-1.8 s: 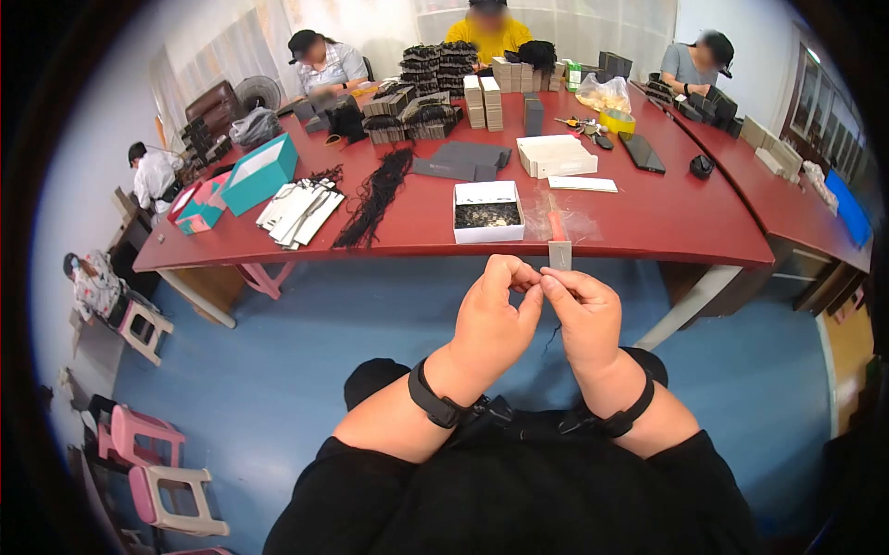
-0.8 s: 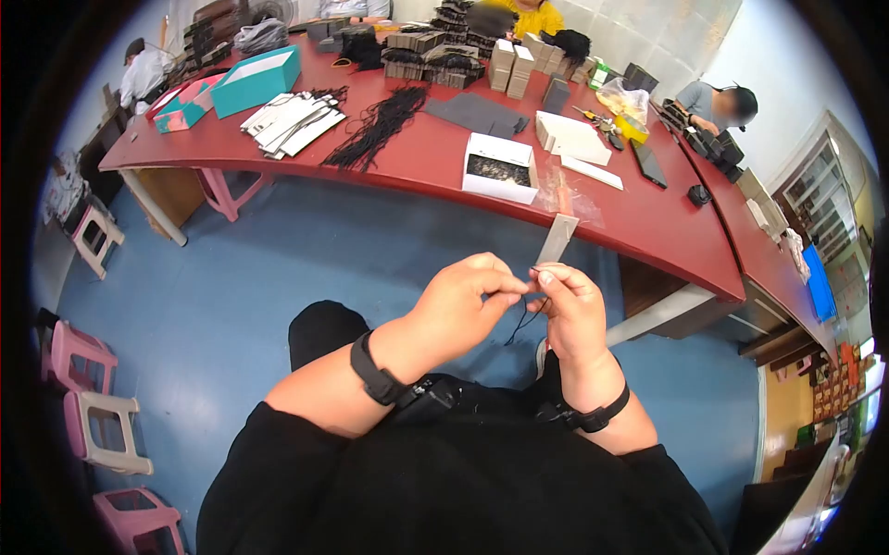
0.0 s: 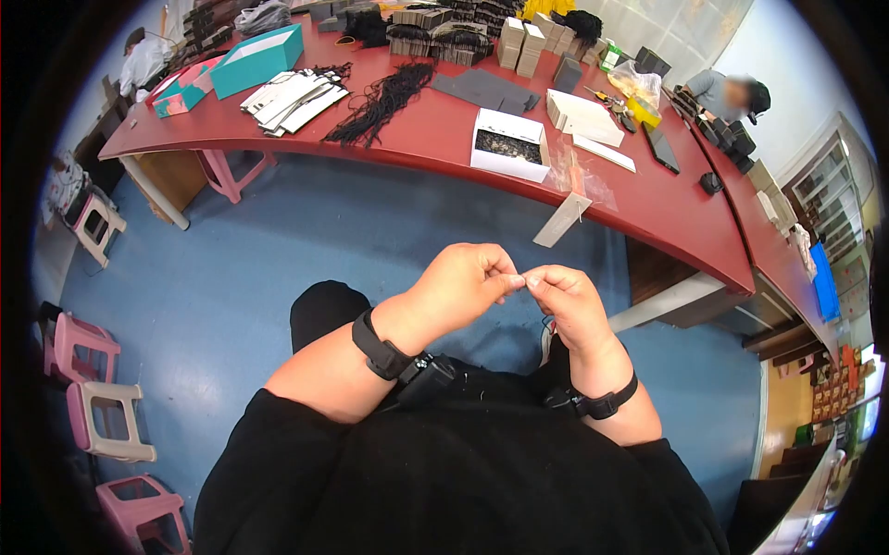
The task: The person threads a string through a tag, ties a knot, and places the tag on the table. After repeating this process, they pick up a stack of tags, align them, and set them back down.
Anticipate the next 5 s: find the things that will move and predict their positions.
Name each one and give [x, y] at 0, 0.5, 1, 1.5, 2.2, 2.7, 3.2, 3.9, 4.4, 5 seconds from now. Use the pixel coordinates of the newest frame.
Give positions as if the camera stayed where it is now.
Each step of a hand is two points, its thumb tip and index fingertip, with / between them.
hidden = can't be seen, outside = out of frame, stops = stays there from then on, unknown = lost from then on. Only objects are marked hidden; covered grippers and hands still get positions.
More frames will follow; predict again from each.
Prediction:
thin black string: [543, 316] [537, 322] [531, 283] [538, 288] [540, 272] [546, 257] [549, 309] [540, 266] [541, 271] [527, 263]
left hand: [518, 283]/[511, 282] [519, 277]/[511, 282] [519, 284]/[517, 278] [511, 296]/[512, 283] [536, 225]/[537, 218] [544, 269]/[540, 255] [544, 305]/[555, 295] [533, 270]/[533, 267] [531, 284]/[535, 265] [514, 264]/[516, 260]
right hand: [528, 282]/[519, 284] [521, 288]/[518, 285] [534, 286]/[531, 284] [532, 294]/[532, 285] [542, 235]/[529, 224] [553, 262]/[552, 255] [558, 309]/[561, 304] [544, 275]/[542, 272] [545, 277]/[540, 278] [538, 279]/[534, 278]

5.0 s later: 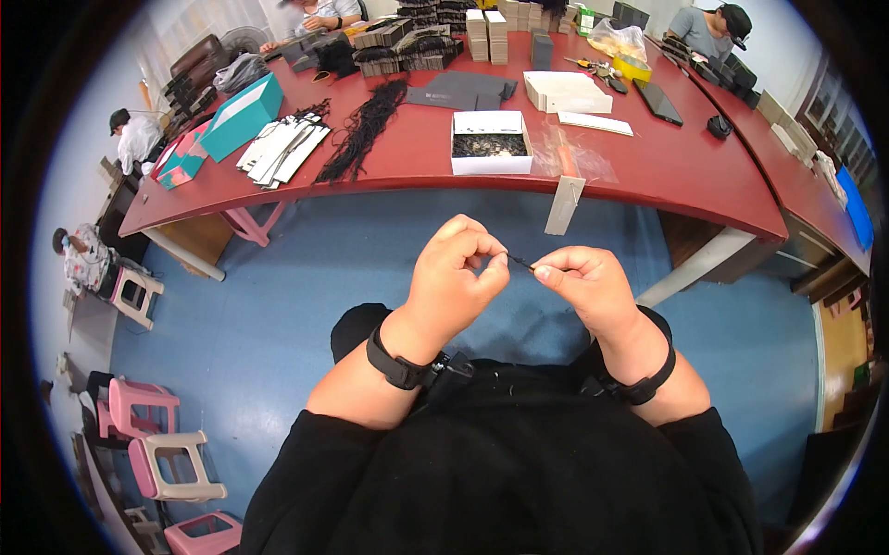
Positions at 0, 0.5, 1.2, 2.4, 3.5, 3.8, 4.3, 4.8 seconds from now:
white paper tag: [564, 205] [564, 205] [570, 216] [542, 282] [515, 315] [524, 278] [508, 282] [266, 73]
thin black string: [521, 262] [569, 195] [540, 239] [548, 243] [551, 265] [546, 257] [553, 255] [286, 63]
left hand: [506, 266]/[507, 262] [509, 206]/[507, 210] [510, 270]/[512, 261] [531, 270]/[535, 263] [531, 279]/[528, 240] [530, 299]/[525, 270] [486, 281]/[478, 267] [276, 103]/[254, 106]
right hand: [536, 276]/[533, 275] [612, 207]/[615, 187] [560, 223]/[555, 219] [572, 218]/[564, 220] [541, 271]/[531, 268] [572, 237]/[558, 237] [595, 206]/[581, 197] [617, 145]/[608, 144]

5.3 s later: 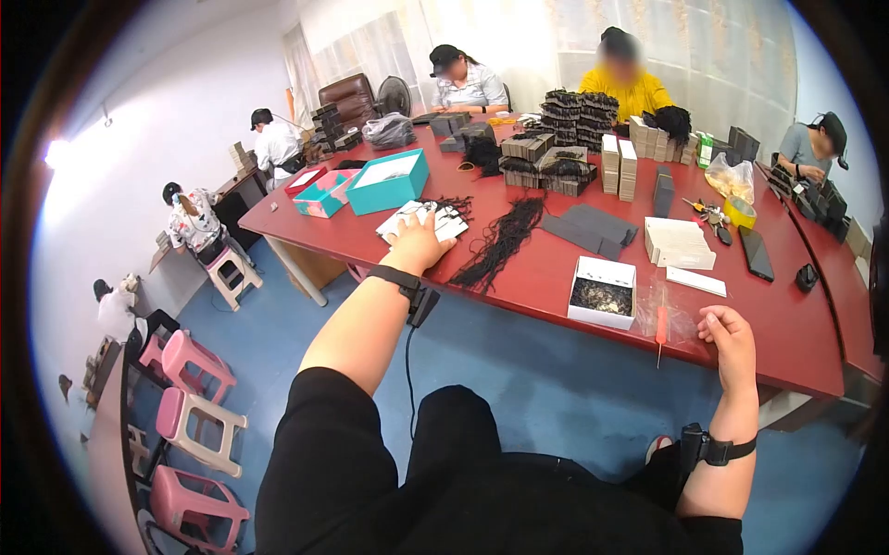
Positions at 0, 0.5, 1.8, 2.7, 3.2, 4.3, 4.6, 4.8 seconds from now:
white paper tag: hidden [700, 281] [688, 276] [672, 392] [655, 387] [651, 367] stops
black paper tag: hidden hidden [583, 305] [676, 387] stops
thin black string: hidden hidden hidden hidden hidden [507, 226] [487, 200] [482, 164]
left hand: [454, 244]/[430, 211] [512, 262]/[507, 247] [526, 309]/[524, 306] [632, 374]/[641, 350] [610, 386]/[617, 370] [505, 229]/[493, 230] [485, 161]/[479, 165] [473, 122]/[469, 127]
right hand: [711, 314]/[703, 313] [707, 316]/[701, 313] [706, 292]/[709, 275] [656, 409]/[675, 390] [639, 392]/[634, 394] [678, 407]/[670, 405] [703, 392]/[696, 388] [713, 387]/[705, 381]

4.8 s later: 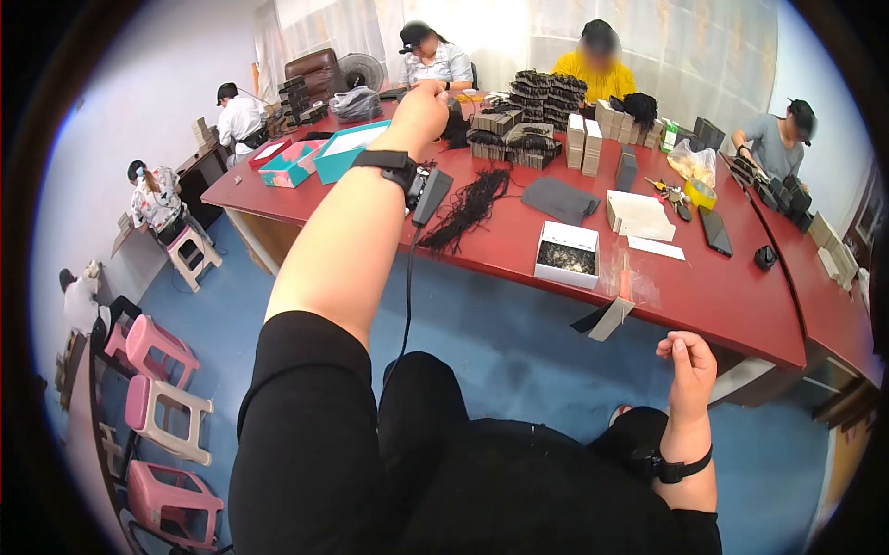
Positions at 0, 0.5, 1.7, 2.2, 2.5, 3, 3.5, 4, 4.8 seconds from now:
thin black string: [456, 130] [612, 354] [625, 369] [639, 317] [628, 337] [624, 338] [607, 323] [573, 380] [588, 381]
small safety pin: hidden hidden hidden [599, 277] [599, 296] [597, 303] [598, 315] hidden hidden
left hand: [451, 91]/[446, 95] [593, 354]/[598, 347] [560, 256]/[558, 251] [585, 272]/[587, 269] [589, 301]/[590, 292] [586, 314]/[586, 304] [590, 323]/[591, 311] [605, 345]/[606, 332] [583, 352]/[591, 343]
right hand: [679, 341]/[670, 336] [615, 357]/[598, 341] [634, 327]/[633, 331] [622, 306]/[628, 310] [609, 317]/[621, 320] [603, 321]/[617, 321] [596, 327]/[603, 320] [624, 311]/[615, 307] [601, 333]/[595, 333]

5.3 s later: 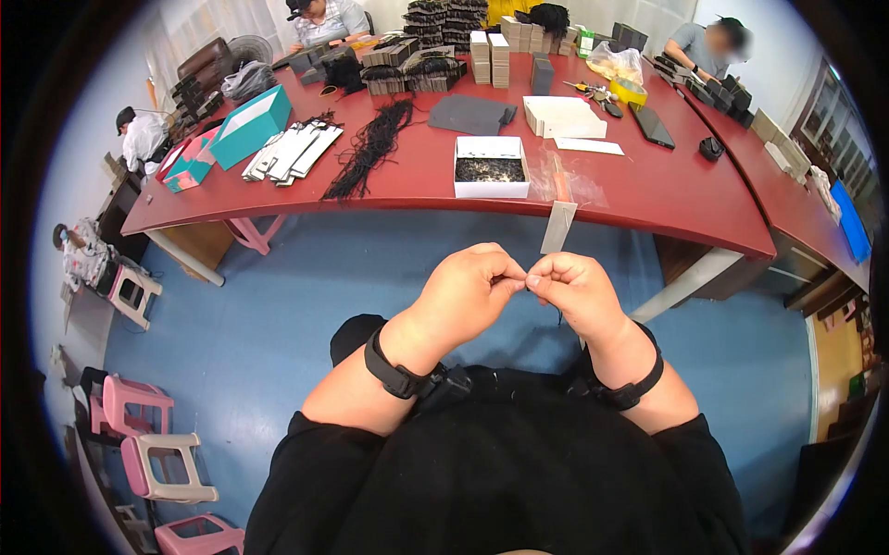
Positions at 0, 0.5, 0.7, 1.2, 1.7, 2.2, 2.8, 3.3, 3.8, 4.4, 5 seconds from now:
thin black string: [558, 314] [523, 281] [544, 278] [519, 265] [509, 276] [526, 264] [539, 309] [533, 274] [543, 306] [546, 299] [528, 274]
left hand: [517, 283]/[519, 276] [507, 283]/[507, 274] [513, 289]/[516, 269] [516, 276]/[508, 282] [523, 235]/[514, 231] [526, 274]/[520, 261] [524, 313]/[536, 303] [522, 281]/[525, 275] [520, 278]/[525, 272] [523, 288]/[527, 275] [499, 269]/[502, 264]
right hand: [531, 280]/[527, 284] [528, 286]/[525, 288] [529, 284]/[531, 283] [535, 271]/[533, 260] [531, 226]/[515, 226] [534, 266]/[539, 260] [545, 319]/[543, 308] [538, 277]/[537, 276] [543, 272]/[541, 276] [539, 273]/[536, 276] [535, 279]/[533, 280]

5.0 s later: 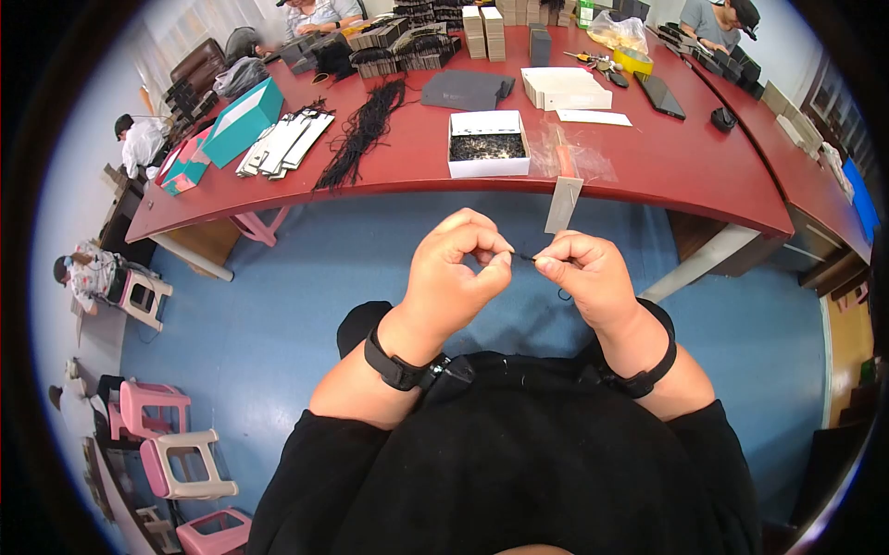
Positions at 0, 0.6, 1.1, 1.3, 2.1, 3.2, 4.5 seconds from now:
white paper tag: [563, 205] [563, 205] [563, 205] [564, 204] [542, 273] [515, 289] [259, 58]
thin black string: [529, 259] [550, 209] [536, 212] [534, 225] [549, 235] [549, 271] [279, 50]
left hand: [498, 255]/[500, 250] [500, 199]/[503, 201] [487, 216]/[488, 216] [494, 242]/[495, 240] [528, 261]/[529, 259] [529, 280]/[529, 246] [276, 74]/[257, 77]
right hand: [538, 264]/[536, 265] [586, 205]/[582, 209] [578, 213]/[576, 211] [561, 211]/[565, 204] [573, 217]/[563, 216] [551, 249]/[542, 259] [629, 139]/[624, 143]

